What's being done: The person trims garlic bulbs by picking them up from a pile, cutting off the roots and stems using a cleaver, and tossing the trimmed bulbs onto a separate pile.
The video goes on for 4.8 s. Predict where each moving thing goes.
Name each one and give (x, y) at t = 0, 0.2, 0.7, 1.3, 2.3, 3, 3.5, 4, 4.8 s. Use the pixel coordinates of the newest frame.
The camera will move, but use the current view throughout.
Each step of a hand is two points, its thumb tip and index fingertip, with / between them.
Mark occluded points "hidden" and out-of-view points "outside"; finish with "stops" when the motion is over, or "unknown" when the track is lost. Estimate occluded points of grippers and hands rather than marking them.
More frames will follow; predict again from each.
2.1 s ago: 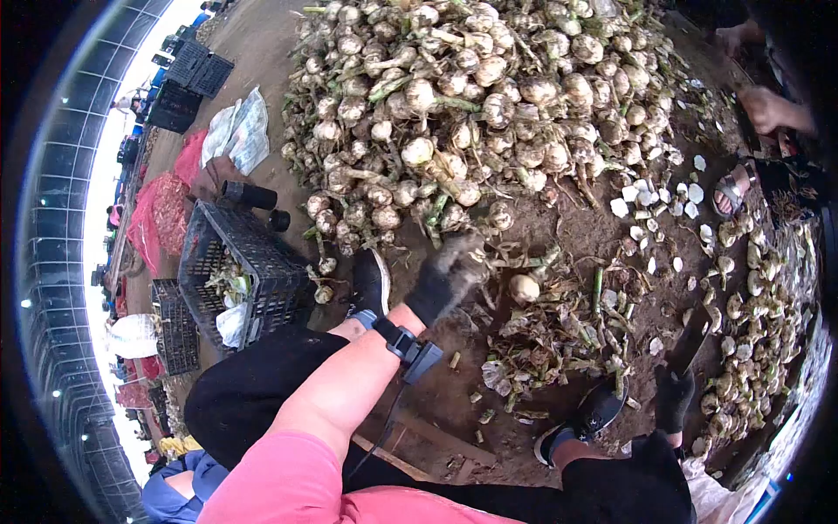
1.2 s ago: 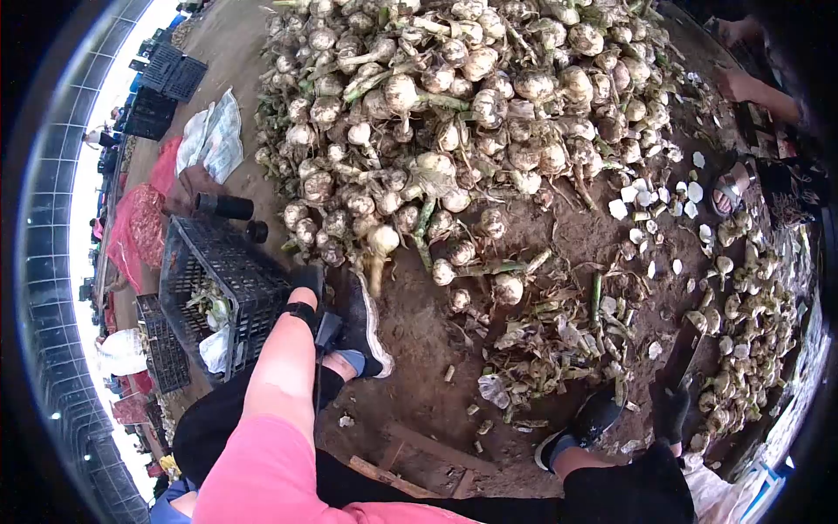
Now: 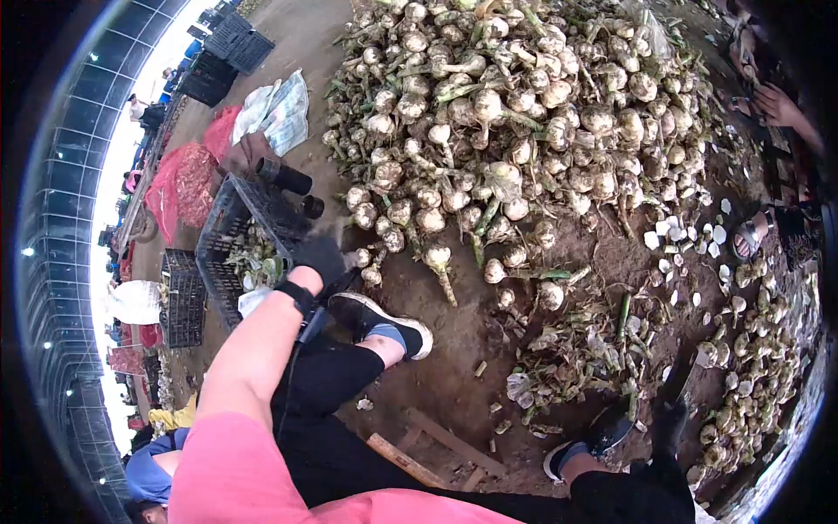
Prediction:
rusty cleaver: (678, 371) (677, 383) (675, 383) (674, 378) (715, 354) (637, 391) (631, 388) (699, 368) (683, 372)
garlic bulb: hidden hidden hidden (550, 249) (641, 396) (617, 367) (631, 398) (656, 379) (653, 385)
left hand: (350, 251)/(336, 218) (365, 269)/(353, 237) (412, 257)/(409, 247) (552, 256)/(557, 226) (635, 415)/(648, 399) (613, 382)/(620, 377) (637, 394)/(638, 392) (639, 378)/(669, 362) (635, 417)/(666, 371)
right hand: (660, 396)/(664, 388) (656, 408)/(663, 399) (658, 407)/(663, 401) (654, 403)/(663, 398) (683, 376)/(680, 368) (653, 418)/(668, 400) (655, 408)/(664, 394) (675, 395)/(679, 382) (662, 402)/(668, 386)

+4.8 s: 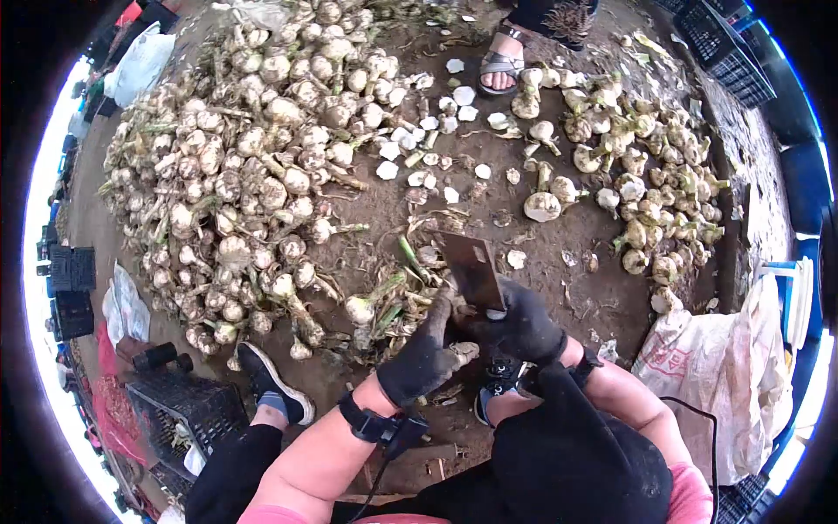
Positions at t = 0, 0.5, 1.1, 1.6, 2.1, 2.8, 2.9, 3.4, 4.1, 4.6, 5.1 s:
rusty cleaver: (471, 271) (505, 243) (444, 283) (424, 327) (499, 242) (510, 250) (481, 257) (553, 208) (437, 262) (415, 318) (471, 270)
garlic bulb: (360, 310) (378, 308) (434, 304) (429, 335) (455, 310) (440, 309) (457, 316) hidden hidden hidden hidden
garlic bulb: (318, 229) (318, 229) (318, 229) (318, 229) (318, 229) (318, 229) (318, 229) (326, 225) (428, 295) (426, 328) (450, 297)
left hand: (466, 349)/(460, 281) (384, 315)/(383, 297) (450, 322)/(451, 287) (444, 332)/(451, 322) (465, 345)/(466, 299) (442, 317)/(443, 272) (464, 338)/(460, 277) (338, 230)/(324, 212) (445, 306)/(452, 288) (444, 330)/(449, 311) (440, 324)/(441, 280)
right hand: (468, 321)/(468, 297) (500, 289)/(498, 272) (483, 307)/(488, 288) (482, 327)/(476, 309) (480, 304)/(478, 289) (496, 315)/(493, 297) (473, 320)/(469, 297) (537, 256)/(541, 240) (467, 296)/(470, 272) (476, 318)/(473, 299) (477, 308)/(472, 286)

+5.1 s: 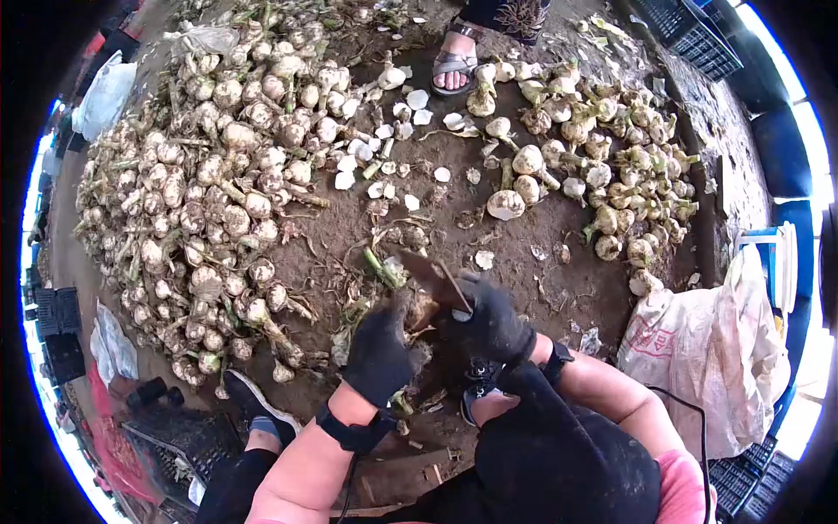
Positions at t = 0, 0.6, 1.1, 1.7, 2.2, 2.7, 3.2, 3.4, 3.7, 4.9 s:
rusty cleaver: (433, 279) (461, 267) (509, 212) (369, 348) (420, 280) (431, 278) (472, 249) (500, 216) (499, 232) (479, 241)
garlic bulb: (275, 296) (275, 296) (271, 322) (391, 316) (403, 359) (412, 316) (410, 304) (471, 264) hidden hidden
garlic bulb: hidden hidden (290, 286) (290, 286) (290, 286) (290, 286) (290, 286) (290, 286) (295, 282) (397, 320)
left hand: (411, 336)/(407, 291) (414, 328)/(409, 281) (280, 317)/(259, 313) (382, 331)/(401, 318) (404, 353)/(414, 330) (416, 335)/(411, 289) (426, 327)/(411, 273) (379, 321)/(362, 282) (298, 283)/(280, 271) (418, 340)/(409, 306)
right hand: (443, 317)/(436, 295) (457, 316)/(454, 296) (509, 251)/(508, 228) (435, 333)/(425, 315) (471, 297)/(471, 285) (435, 315)/(431, 294) (454, 317)/(450, 292) (494, 260)/(488, 246) (491, 263)/(493, 248) (475, 286)/(473, 274)

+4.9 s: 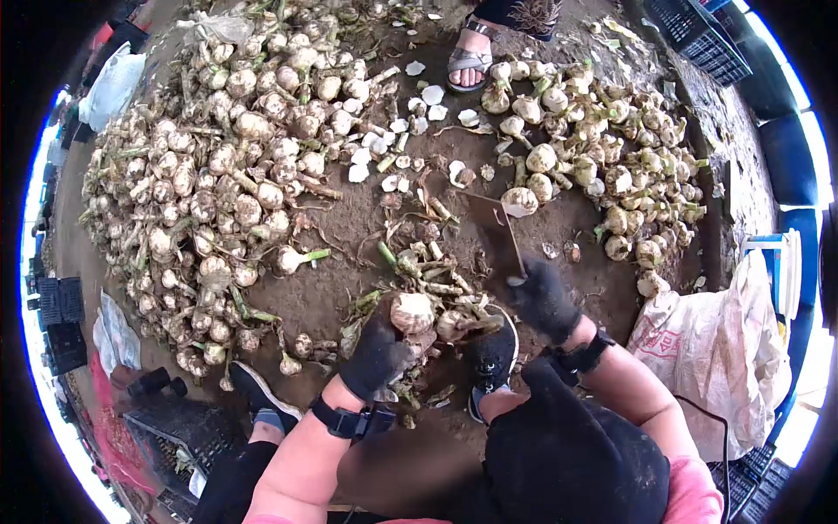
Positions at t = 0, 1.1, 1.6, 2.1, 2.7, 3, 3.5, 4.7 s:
rusty cleaver: (495, 236) (626, 153) (483, 245) (437, 297) (446, 268) (471, 250) (480, 264) (430, 245)
garlic bulb: (411, 313) (593, 169) hidden hidden hidden hidden hidden hidden
garlic bulb: (453, 326) (445, 340) (451, 310) (428, 312) (428, 345) (444, 309) (426, 322) hidden
garlic bulb with green stem: (288, 259) (288, 259) (288, 259) (288, 259) (288, 259) (288, 259) (288, 259) (402, 298)
left hand: (432, 333)/(423, 299) (458, 347)/(462, 319) (453, 330)/(463, 299) (445, 319)/(447, 299) (440, 354)/(440, 320) (444, 331)/(445, 287) (428, 325)/(437, 294) (419, 321)/(413, 282)
right hand: (490, 280)/(489, 269) (601, 199)/(602, 186) (476, 298)/(467, 290) (482, 318)/(484, 296) (497, 295)/(497, 278) (468, 307)/(464, 289) (499, 302)/(497, 292) (428, 307)/(421, 277)

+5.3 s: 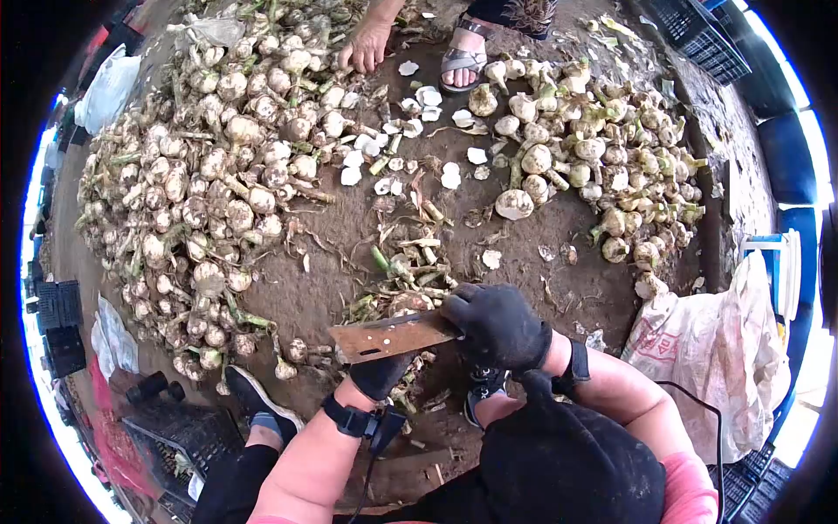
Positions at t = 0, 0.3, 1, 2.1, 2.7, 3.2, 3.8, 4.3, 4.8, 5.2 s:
rusty cleaver: (389, 337) (396, 337) (459, 251) (595, 146) (440, 240) (390, 344) (451, 259) (439, 275) (426, 285) (443, 262)
garlic bulb with green stem: (403, 312) (405, 337) (435, 310) hidden hidden hidden hidden hidden hidden hidden
garlic bulb: (297, 351) (297, 351) (297, 351) (290, 361) (410, 313) (409, 318) (421, 367) (423, 317) (422, 327) hidden
left hand: (424, 330)/(431, 308) (420, 339)/(424, 320) (443, 335)/(438, 293) (307, 363)/(296, 332) (392, 332)/(387, 292) (426, 334)/(432, 316) (427, 360)/(435, 339) (423, 342)/(401, 304) (409, 347)/(432, 316) (440, 352)/(424, 298)
right hand: (454, 337)/(449, 310) (459, 334)/(450, 309) (455, 311)/(451, 292) (588, 199)/(584, 180) (429, 311)/(426, 291) (455, 333)/(449, 313) (495, 288)/(495, 278) (445, 324)/(440, 303) (471, 316)/(469, 303) (448, 317)/(437, 296)

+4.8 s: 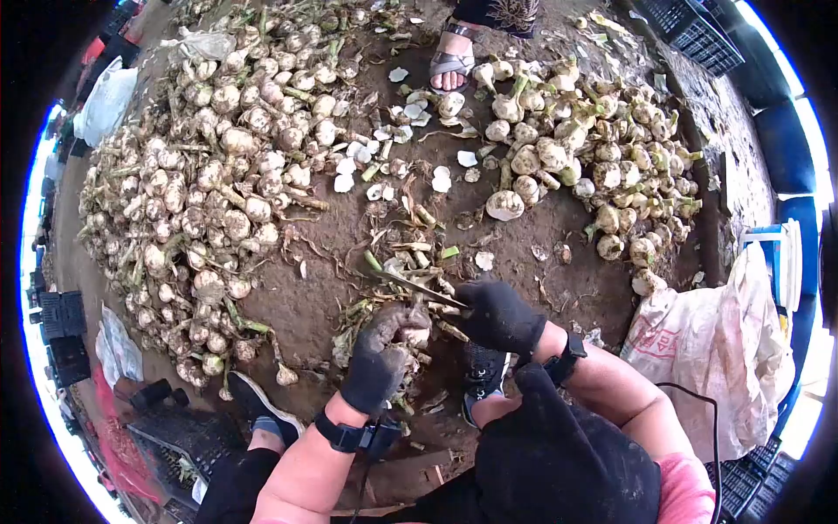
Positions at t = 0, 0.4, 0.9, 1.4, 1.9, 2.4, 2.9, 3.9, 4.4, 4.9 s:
rusty cleaver: (416, 288) (430, 265) (466, 238) (413, 243) (379, 333) (437, 250) (426, 262) (611, 184) (519, 226) (500, 255)
small garlic bulb: (285, 375) (285, 375) (301, 363) (389, 315) (392, 332) (416, 311) (411, 332) hidden hidden hidden
garlic bulb: hidden hidden hidden hidden hidden hidden hidden hidden (226, 353) (301, 322)
left hand: (401, 349)/(422, 318) (430, 353)/(413, 301) (308, 362)/(302, 348) (407, 331)/(404, 299) (406, 334)/(411, 317) (430, 335)/(426, 303) (404, 342)/(415, 309) (212, 369)/(201, 367) (228, 351)/(223, 342) (293, 322)/(285, 304)
right hand: (461, 317)/(459, 305) (436, 318)/(426, 299) (465, 284)/(465, 267) (403, 309)/(405, 299) (437, 332)/(431, 314) (431, 315)/(432, 299) (454, 303)/(449, 289) (599, 226)/(600, 214) (509, 277)/(504, 260) (497, 300)/(496, 288)

